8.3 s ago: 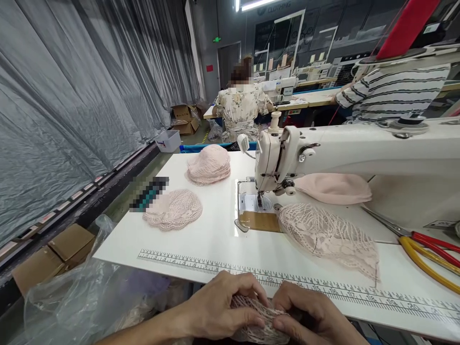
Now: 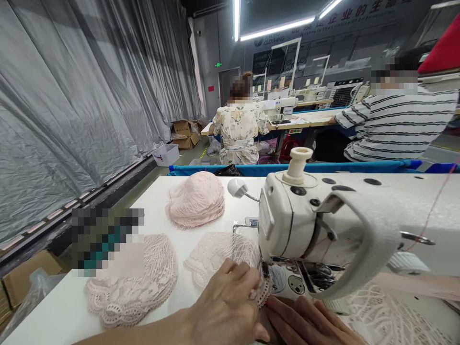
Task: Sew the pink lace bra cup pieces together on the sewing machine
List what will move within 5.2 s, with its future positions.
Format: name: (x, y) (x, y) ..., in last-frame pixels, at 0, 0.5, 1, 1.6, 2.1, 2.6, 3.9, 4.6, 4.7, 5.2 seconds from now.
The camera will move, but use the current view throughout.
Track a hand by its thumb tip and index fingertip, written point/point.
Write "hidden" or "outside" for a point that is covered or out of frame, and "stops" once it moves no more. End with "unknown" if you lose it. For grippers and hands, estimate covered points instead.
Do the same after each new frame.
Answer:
left hand: (270, 319)/(247, 316) (271, 292)/(271, 294) (270, 293)/(274, 298) (268, 289)/(269, 296) (263, 283)/(259, 295) (265, 295)/(271, 292) (263, 289)/(270, 293) (268, 298)/(271, 291) (270, 300)/(270, 292) (271, 301)/(272, 295)

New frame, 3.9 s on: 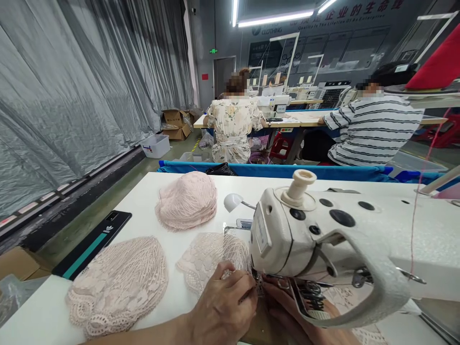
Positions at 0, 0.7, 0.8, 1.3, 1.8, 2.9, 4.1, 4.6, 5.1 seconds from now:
left hand: (253, 296)/(259, 299) (257, 304)/(260, 297) (259, 306)/(260, 298) (260, 306)/(261, 300) (259, 305)/(262, 296) (262, 311)/(264, 298) (254, 299)/(260, 301) (253, 288)/(258, 290) (254, 294)/(259, 292)
right hand: (280, 307)/(266, 286) (282, 307)/(267, 289) (282, 307)/(267, 288) (275, 300)/(263, 292) (286, 308)/(265, 288) (282, 310)/(265, 293) (278, 316)/(260, 304) unknown

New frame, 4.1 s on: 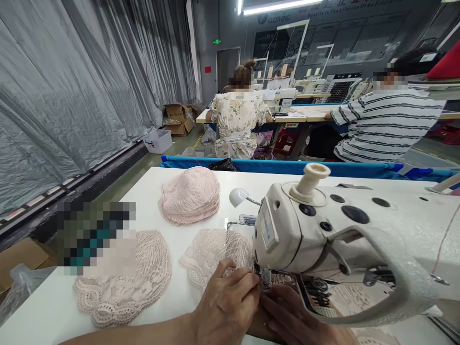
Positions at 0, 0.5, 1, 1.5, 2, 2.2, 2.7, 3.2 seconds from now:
left hand: (257, 293)/(263, 296) (255, 283)/(260, 285) (257, 289)/(261, 287) (260, 292)/(262, 297) (263, 291)/(262, 297) (263, 292)/(263, 295) (260, 294)/(262, 296) (263, 300)/(265, 292)

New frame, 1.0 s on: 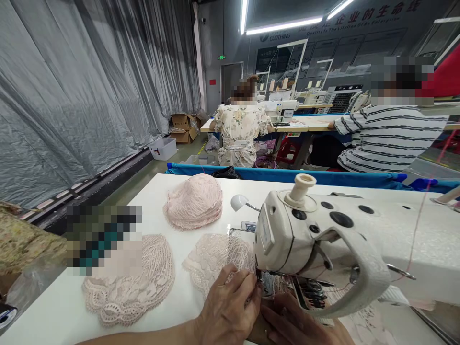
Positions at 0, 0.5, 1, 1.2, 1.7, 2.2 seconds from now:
left hand: (258, 292)/(262, 291) (261, 296)/(263, 301) (263, 294)/(263, 301) (264, 296)/(264, 299) (261, 297)/(263, 300) (264, 304)/(266, 297)
right hand: (277, 318)/(259, 302) (284, 308)/(270, 287) (284, 305)/(267, 286) (285, 302)/(266, 286) (281, 309)/(267, 285) (279, 307)/(268, 285)

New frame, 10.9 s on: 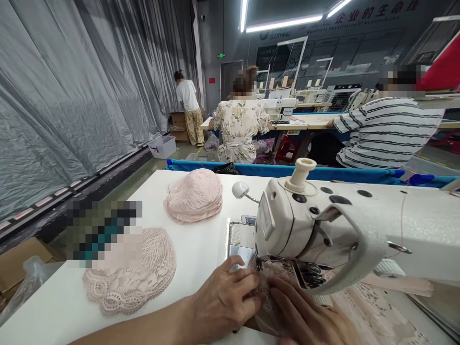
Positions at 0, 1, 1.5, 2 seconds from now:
pink lace bra cup piece: (264, 297) (262, 286) (266, 291) (257, 332)
left hand: (261, 295)/(258, 299) (254, 280)/(260, 280) (266, 298)/(266, 295) unknown

